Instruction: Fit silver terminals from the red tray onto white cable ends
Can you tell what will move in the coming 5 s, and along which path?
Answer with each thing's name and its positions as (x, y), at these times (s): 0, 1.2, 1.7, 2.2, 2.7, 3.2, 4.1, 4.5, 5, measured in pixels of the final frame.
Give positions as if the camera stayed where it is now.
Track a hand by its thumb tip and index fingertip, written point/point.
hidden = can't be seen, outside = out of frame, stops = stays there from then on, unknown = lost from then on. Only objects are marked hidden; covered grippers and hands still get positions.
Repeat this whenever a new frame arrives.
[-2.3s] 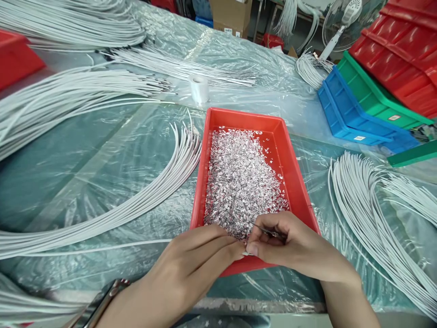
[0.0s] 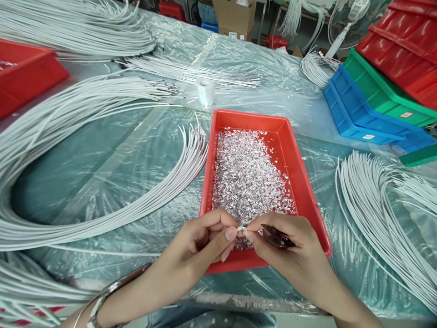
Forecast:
small dark snips: (277, 237) (297, 211) (298, 205) (300, 201) (300, 197) (277, 214) (242, 229) (241, 231) (242, 233)
white cable: (119, 253) (109, 255) hidden hidden hidden hidden hidden hidden hidden
white cable: hidden hidden hidden hidden (106, 232) (72, 257) (112, 245) (113, 244) (117, 243)
left hand: (239, 228)/(238, 249) (232, 220)/(238, 243) unknown
right hand: (250, 239)/(249, 245) (275, 203)/(265, 204) (273, 200)/(275, 201) (275, 197)/(276, 197) (283, 193)/(282, 190) (259, 211)/(257, 212) (232, 236)/(220, 220) (231, 238)/(222, 214) (232, 241)/(222, 216)

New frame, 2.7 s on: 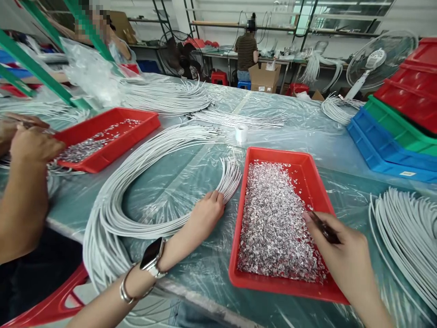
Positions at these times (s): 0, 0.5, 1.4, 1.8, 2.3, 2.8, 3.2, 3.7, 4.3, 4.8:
small dark snips: (324, 228) (302, 240) (271, 248) (270, 250) (271, 251) (274, 251) (275, 251) (273, 250) (294, 256) (290, 257)
white cable: (171, 233) (170, 241) (187, 240) stops
left hand: (231, 205)/(229, 201) (242, 225)/(244, 237) (255, 240)/(259, 251) (254, 245)/(260, 249) (254, 246)/(260, 250) (254, 246)/(262, 247) (255, 248)/(260, 256) (253, 246)/(260, 253) (258, 251)/(264, 260) (258, 257)/(267, 258)
right hand: (308, 221)/(307, 219) (286, 235)/(283, 236) (263, 252)/(253, 237) (262, 255)/(254, 233) (264, 257)/(255, 234) (264, 252)/(250, 238) (263, 251)/(250, 235) (261, 252)/(248, 243) (269, 254)/(266, 253) (272, 257)/(271, 262)

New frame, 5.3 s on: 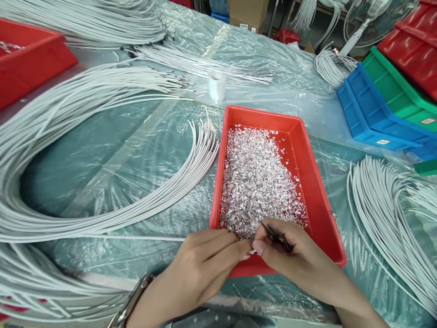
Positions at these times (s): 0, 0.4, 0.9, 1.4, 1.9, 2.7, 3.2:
small dark snips: (277, 238) (272, 238) (272, 242) (286, 247) (281, 255) (284, 246) (287, 243)
white cable: (140, 238) (142, 239) (144, 240) (132, 241) (134, 242) (133, 244) (132, 245)
left hand: (240, 253)/(252, 250) (237, 258)/(251, 256) (233, 261)/(247, 256) (230, 244)/(238, 245) (234, 242)/(242, 250) (236, 236)/(242, 249) (238, 235)/(245, 243)
right hand: (253, 245)/(265, 257) (249, 256)/(265, 261) (248, 253)/(264, 265) (252, 249)/(251, 244) (249, 244)/(245, 249) (250, 240)/(248, 251) (251, 238)/(247, 251)

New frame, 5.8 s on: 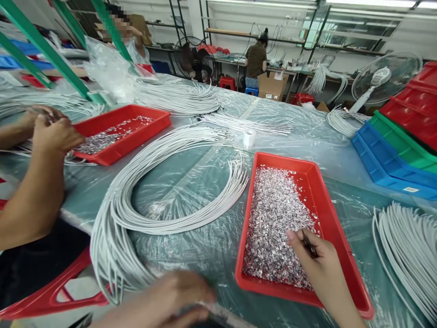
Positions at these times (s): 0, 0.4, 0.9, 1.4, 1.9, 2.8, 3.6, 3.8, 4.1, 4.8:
small dark snips: (309, 246) (307, 245) (304, 246) (290, 231) (273, 235) (271, 238) (275, 245) (276, 243) (295, 253) (291, 260)
white cable: hidden hidden (194, 217) (182, 230) (193, 227) (196, 225) (198, 224) (199, 224) (201, 223) (200, 227)
left hand: (212, 286)/(222, 282) (246, 199)/(244, 193) (240, 200)/(238, 194) (256, 207)/(249, 224) (261, 232)/(260, 247) (265, 236)/(259, 252) (262, 238)/(254, 253) (262, 236)/(257, 252) (264, 238)/(261, 258) (263, 251)/(257, 265)
right hand: (287, 233)/(303, 256) (288, 232)/(289, 248) (286, 233)/(296, 254) (287, 232)/(278, 225) (274, 242)/(266, 222) (271, 243)/(259, 225) (274, 247)/(260, 238) (277, 245)/(266, 234) (275, 250)/(272, 233) (276, 258)/(270, 255)

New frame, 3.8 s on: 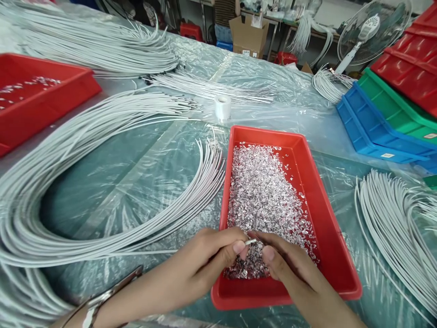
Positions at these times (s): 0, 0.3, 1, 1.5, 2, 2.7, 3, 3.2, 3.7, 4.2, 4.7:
small dark snips: (264, 248) (288, 261) (282, 267) (283, 260) (277, 254) (276, 253) (277, 253) (277, 252) (292, 262) (287, 267) (288, 265)
white cable: (140, 252) (142, 251) (145, 253) (143, 254) (145, 254) (150, 253) (152, 253) (153, 251) (142, 263) stops
left hand: (244, 244)/(239, 265) (247, 249)/(245, 273) (247, 261)/(240, 279) (239, 268)/(238, 282) (230, 268)/(238, 282) (235, 269)/(249, 281) (241, 269)/(251, 280) (245, 270)/(248, 280) (245, 256)/(237, 286) stops
right hand: (264, 253)/(249, 236) (263, 257)/(258, 239) (264, 266)/(256, 266) (259, 260)/(265, 276) (257, 264)/(266, 278) (254, 271)/(266, 273) (254, 266)/(265, 275) (253, 265)/(265, 273) (258, 262)/(257, 252) (258, 255)/(256, 265) (257, 257)/(256, 268)

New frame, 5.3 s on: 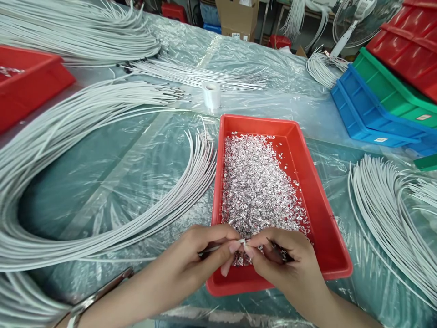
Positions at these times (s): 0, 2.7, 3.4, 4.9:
small dark snips: (280, 251) (293, 221) (291, 226) (267, 236)
white cable: hidden hidden (140, 221) (107, 278)
left hand: (240, 244)/(231, 271) (199, 289)/(204, 261) (214, 181)/(212, 177) (250, 235)/(252, 248)
right hand: (249, 248)/(253, 260) (273, 215)/(264, 220) (272, 216)/(261, 225) (258, 241)/(246, 227)

